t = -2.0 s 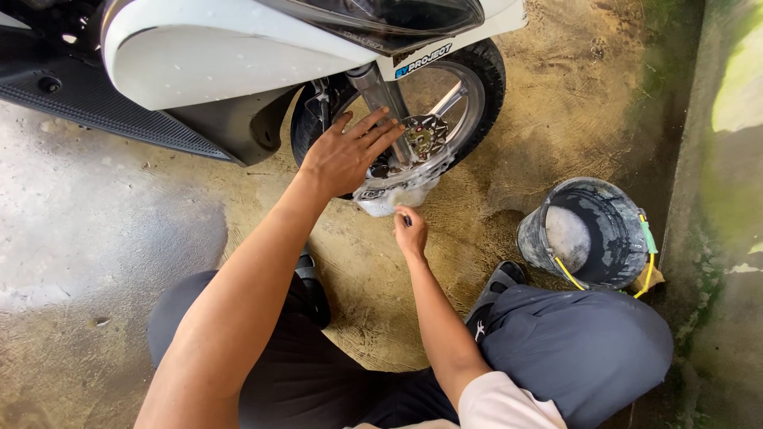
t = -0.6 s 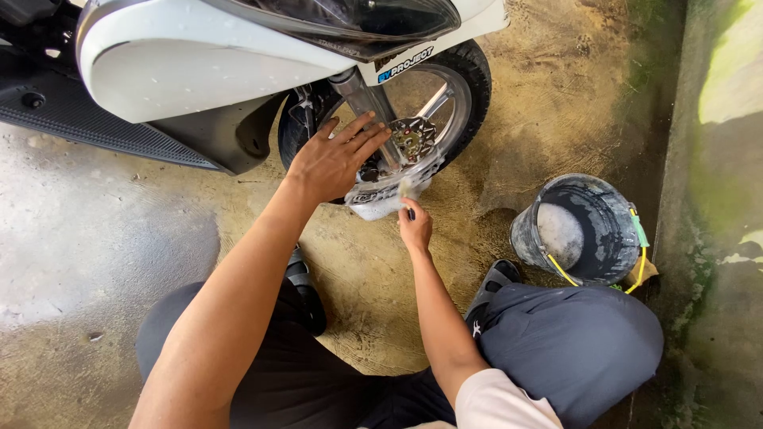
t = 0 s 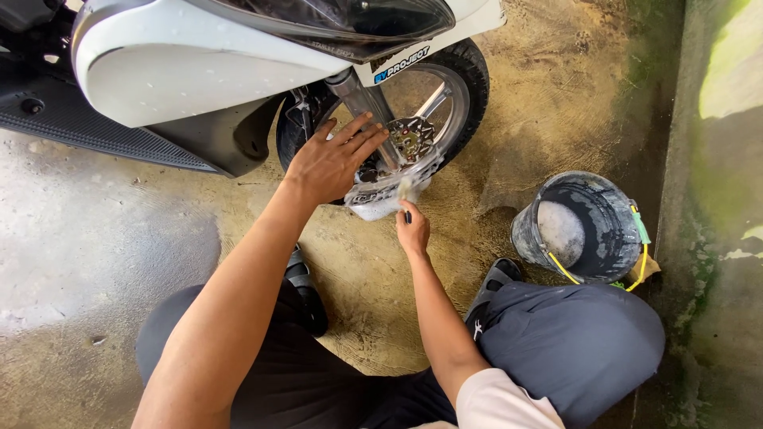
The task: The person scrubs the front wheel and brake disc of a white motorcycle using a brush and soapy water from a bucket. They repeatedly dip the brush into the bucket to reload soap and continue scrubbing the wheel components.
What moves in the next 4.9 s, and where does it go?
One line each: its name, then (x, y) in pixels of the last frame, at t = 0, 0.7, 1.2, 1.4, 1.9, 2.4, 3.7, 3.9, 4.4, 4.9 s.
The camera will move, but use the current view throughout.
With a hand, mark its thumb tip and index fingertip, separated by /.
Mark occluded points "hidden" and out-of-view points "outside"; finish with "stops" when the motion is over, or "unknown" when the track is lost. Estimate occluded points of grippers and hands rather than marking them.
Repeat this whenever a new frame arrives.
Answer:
small brush with black-tipped wooden handle: (405, 201) (408, 202) (409, 201) (403, 204) (415, 198) (408, 202) (395, 204) (419, 193) (406, 199) (394, 206)
right hand: (398, 213)/(397, 202) (402, 210)/(399, 202) (403, 210)/(401, 198) (399, 212)/(396, 202) (409, 210)/(408, 197) (401, 212)/(397, 203) (395, 211)/(390, 201) (414, 207)/(419, 186) (405, 206)/(400, 198) (392, 214)/(388, 206)

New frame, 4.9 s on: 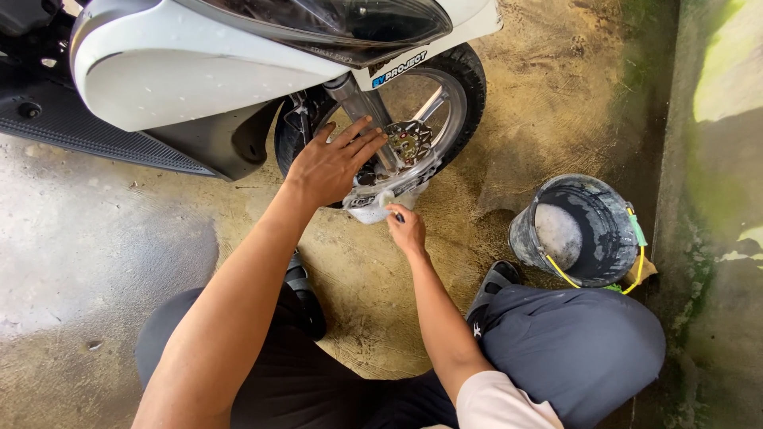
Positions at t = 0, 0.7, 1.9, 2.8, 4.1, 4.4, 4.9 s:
small brush with black-tipped wooden handle: (392, 209) (413, 197) (423, 183) (425, 185) (436, 173) (433, 180) (430, 182)
right hand: (391, 216)/(387, 209) (409, 206)/(404, 194) (419, 197)/(415, 184) (421, 197)/(418, 185) (433, 185)/(428, 176) (429, 192)/(424, 182) (425, 194)/(421, 185)

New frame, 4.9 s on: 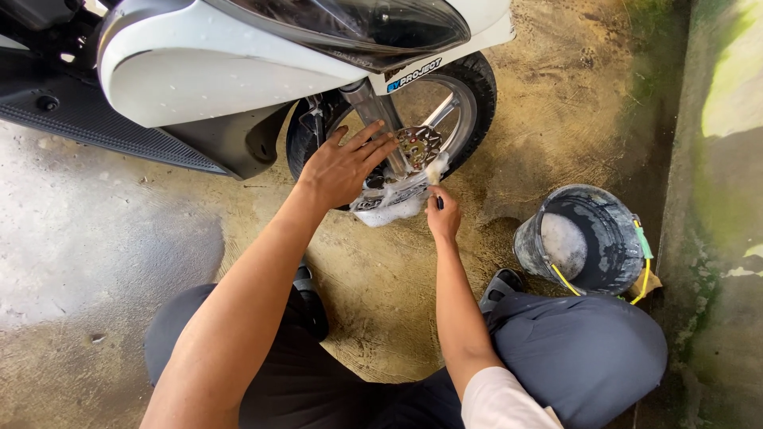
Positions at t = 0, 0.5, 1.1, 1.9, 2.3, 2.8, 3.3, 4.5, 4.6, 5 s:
small brush with black-tipped wooden handle: (435, 188) (432, 193) (436, 198) (427, 199) (429, 195) (430, 194) (420, 198) (404, 208) (419, 200) (417, 206)
right hand: (430, 199)/(426, 190) (424, 201)/(420, 194) (432, 204)/(430, 198) (423, 204)/(419, 197) (424, 203)/(421, 193) (423, 202)/(422, 193) (419, 206)/(416, 199) (402, 214)/(398, 206) (417, 209)/(414, 199) (415, 211)/(413, 207)

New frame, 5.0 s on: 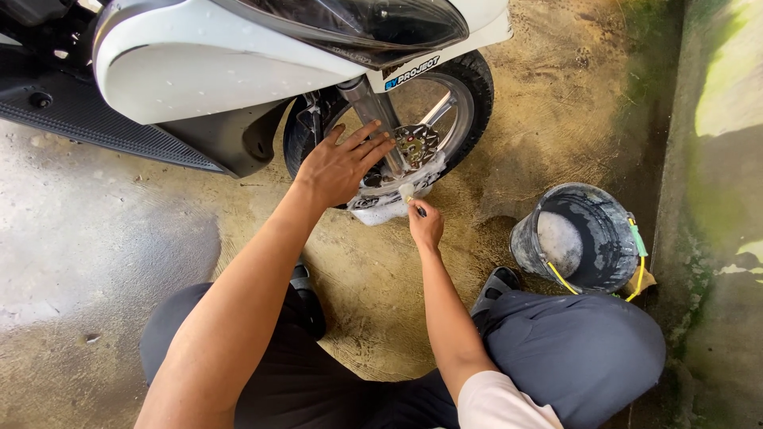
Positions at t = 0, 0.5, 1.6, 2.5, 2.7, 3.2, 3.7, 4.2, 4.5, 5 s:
small brush with black-tipped wooden handle: (414, 204) (429, 198) (438, 190) (445, 188) (443, 191) (434, 201) (423, 204) (413, 208) (401, 212) (389, 216)
right hand: (412, 209)/(409, 205) (425, 203)/(423, 196) (434, 196)/(431, 188) (437, 199)/(437, 186) (438, 199)/(436, 188) (430, 206)/(428, 197) (419, 212)/(415, 202) (409, 216)/(405, 206) (398, 217)/(394, 210) (385, 220)/(381, 213)

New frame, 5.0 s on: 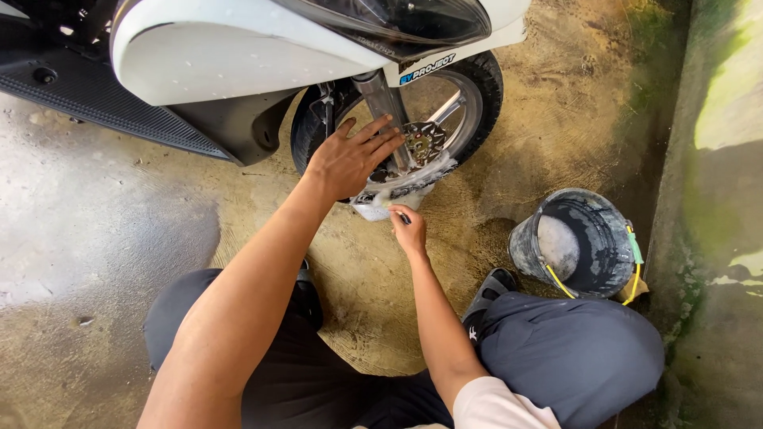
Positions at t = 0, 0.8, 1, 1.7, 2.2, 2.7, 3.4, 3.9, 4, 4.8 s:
small brush with black-tipped wooden handle: (395, 211) (422, 199) (391, 209) (410, 201) (440, 187) (442, 184) (447, 182) (448, 177) (434, 181) (461, 152)
right hand: (390, 215)/(386, 208) (414, 210)/(413, 199) (388, 217)/(383, 209) (404, 210)/(402, 203) (436, 194)/(432, 188) (438, 193)/(434, 181) (440, 192)/(435, 182) (440, 186)/(437, 176) (430, 188)/(426, 182) (458, 155)/(456, 148)

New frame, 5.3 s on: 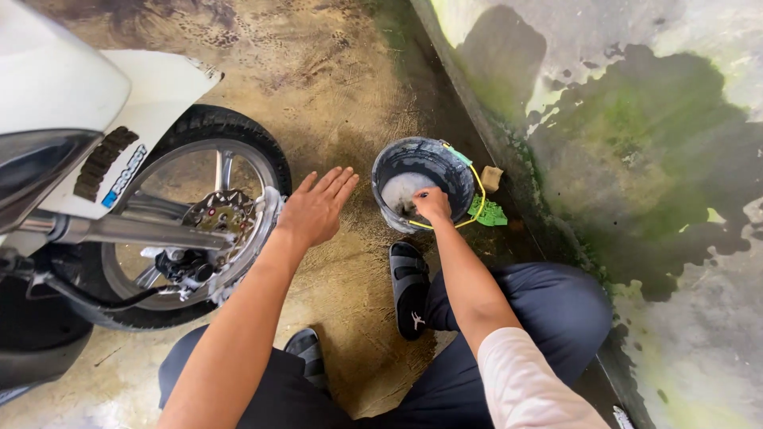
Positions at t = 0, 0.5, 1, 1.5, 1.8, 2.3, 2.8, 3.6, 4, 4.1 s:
small brush with black-tipped wooden handle: (415, 200) (417, 227) (416, 209) (412, 206) (414, 199) (414, 190) (416, 208) (437, 213) (494, 204) (492, 195)
left hand: (326, 217)/(351, 178) (348, 241)/(363, 201) (353, 249)/(344, 205) (365, 243)/(355, 204) (355, 251)/(363, 215) (357, 228)/(365, 203) (347, 245)/(355, 223) (360, 235)/(362, 205) (389, 221)/(402, 197) (383, 216)/(396, 190)
right hand: (415, 200)/(412, 197) (418, 225)/(416, 225) (416, 205)/(414, 206) (410, 207)/(408, 206) (413, 202)/(409, 199) (409, 186)/(409, 183) (413, 211)/(411, 207) (433, 205)/(438, 204) (497, 193)/(497, 193) (500, 183)/(497, 187)

